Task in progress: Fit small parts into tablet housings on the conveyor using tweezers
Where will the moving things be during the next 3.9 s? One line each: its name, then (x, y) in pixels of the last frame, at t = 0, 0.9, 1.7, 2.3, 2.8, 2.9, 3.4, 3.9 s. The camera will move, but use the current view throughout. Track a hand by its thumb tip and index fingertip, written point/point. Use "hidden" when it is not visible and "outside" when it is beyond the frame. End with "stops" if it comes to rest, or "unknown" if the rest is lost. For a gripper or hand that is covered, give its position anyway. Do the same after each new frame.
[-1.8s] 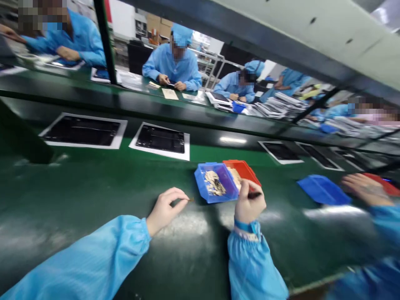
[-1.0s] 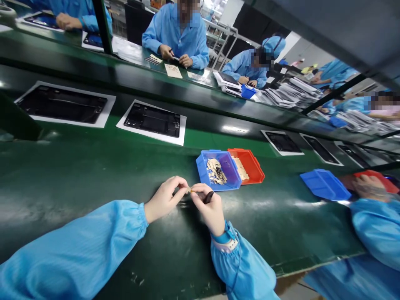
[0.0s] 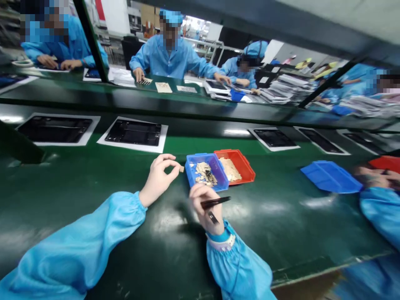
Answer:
black tweezers: (215, 202) (173, 215) (161, 201) (153, 209) (151, 211) (153, 212) (160, 208) (156, 201)
small flex part with thin wire: (212, 217) (169, 247) (129, 209) (125, 223) (124, 226) (124, 226) (131, 219) (132, 213)
left hand: (177, 166)/(179, 168) (163, 227)/(166, 231) (124, 208)/(119, 215) (125, 216)/(116, 225) (126, 219)/(117, 228) (124, 214)/(118, 225) (117, 186)/(116, 201) (127, 205)/(125, 213)
right hand: (199, 208)/(186, 200) (165, 245)/(156, 185) (152, 199)/(152, 195) (147, 209)/(143, 206) (144, 212)/(138, 210) (144, 212)/(139, 211) (154, 205)/(150, 204) (147, 196)/(147, 198)

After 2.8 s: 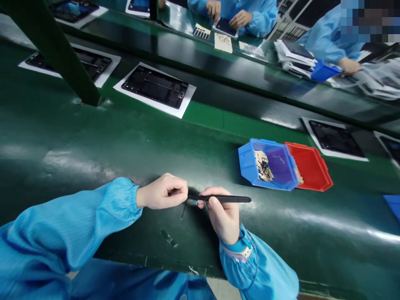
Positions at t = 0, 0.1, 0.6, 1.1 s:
black tweezers: (220, 198) (221, 200) (233, 200) (236, 192)
small flex part with thin wire: (186, 203) (186, 202) (197, 199) (202, 195)
left hand: (187, 196)/(177, 201) (186, 190)/(176, 197) (176, 157)/(171, 171) (182, 179)/(178, 185)
right hand: (210, 197)/(203, 192) (209, 196)/(202, 192) (227, 195)/(219, 190) (227, 184)/(219, 184)

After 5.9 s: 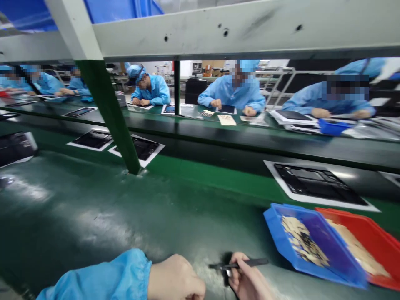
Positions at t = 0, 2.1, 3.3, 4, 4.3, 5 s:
black tweezers: hidden (232, 260) (240, 268) (240, 266) stops
small flex part with thin wire: hidden (220, 270) (222, 281) (223, 279) stops
left hand: outside/(192, 298) outside/(192, 299) outside outside/(190, 299) outside/(192, 299) outside

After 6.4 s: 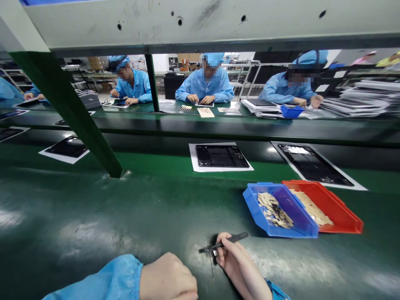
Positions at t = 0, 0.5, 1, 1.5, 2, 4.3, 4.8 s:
black tweezers: (224, 243) (224, 243) (224, 243) (223, 243) (223, 243) (352, 286) outside
small flex part with thin wire: (211, 257) (210, 258) (210, 258) (210, 257) (210, 258) (317, 295) outside
black tablet housing on white sheet: (314, 164) (314, 164) (314, 164) (314, 164) (314, 164) (350, 174) hidden
left hand: (195, 297)/(187, 295) (194, 295)/(187, 295) (195, 294)/(188, 294) (194, 296)/(188, 295) (195, 295)/(188, 294) (208, 153)/(209, 152) outside
right hand: (222, 236)/(219, 241) (222, 236)/(220, 242) (222, 235)/(219, 242) (222, 235)/(220, 241) (222, 237)/(220, 243) (347, 283)/(328, 282) unknown

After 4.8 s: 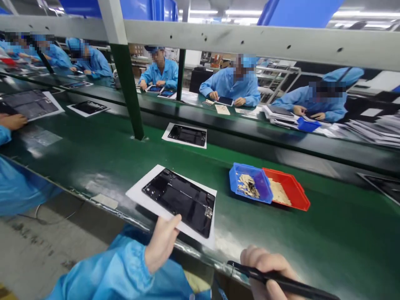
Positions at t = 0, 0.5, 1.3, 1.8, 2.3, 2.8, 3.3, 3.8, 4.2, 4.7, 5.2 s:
black tweezers: (251, 214) (214, 204) (185, 179) (185, 181) stops
small flex part with thin wire: (223, 213) (191, 200) (171, 185) stops
black tablet housing on white sheet: (180, 201) (169, 197) (175, 195) (177, 199) (177, 200) (177, 200) (177, 200) (177, 202) stops
left hand: (182, 215)/(178, 204) (157, 192)/(162, 191) (159, 180)/(158, 184) (159, 180)/(158, 184) (159, 180)/(158, 184) (159, 180)/(159, 183) (159, 180)/(159, 183) (159, 183)/(162, 183) (161, 184)/(167, 182) stops

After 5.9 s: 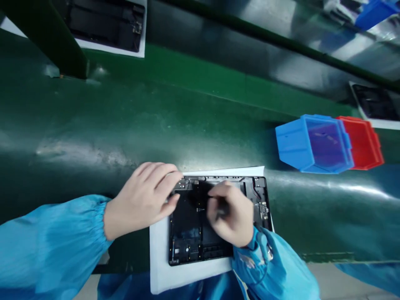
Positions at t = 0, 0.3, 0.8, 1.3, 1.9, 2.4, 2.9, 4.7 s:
black tweezers: (220, 212) (195, 213) (190, 222) (260, 211) (223, 197) (223, 196) outside hidden
black tablet housing on white sheet: (219, 219) (220, 220) (220, 218) (220, 219) (219, 220) (222, 221) (224, 227) (233, 57)
left hand: (174, 189)/(184, 177) (175, 197)/(181, 183) (185, 206)/(188, 181) (181, 202)/(188, 183) (180, 201)/(185, 184) (171, 182)/(174, 170) (187, 180)/(188, 166) (256, 31)/(262, 17)
right hand: (209, 196)/(209, 197) (193, 196)/(194, 200) (193, 192)/(192, 195) (238, 186)/(222, 180) (200, 186)/(194, 181) (200, 185)/(195, 180) (362, 229)/(328, 209) (363, 239)/(312, 217)

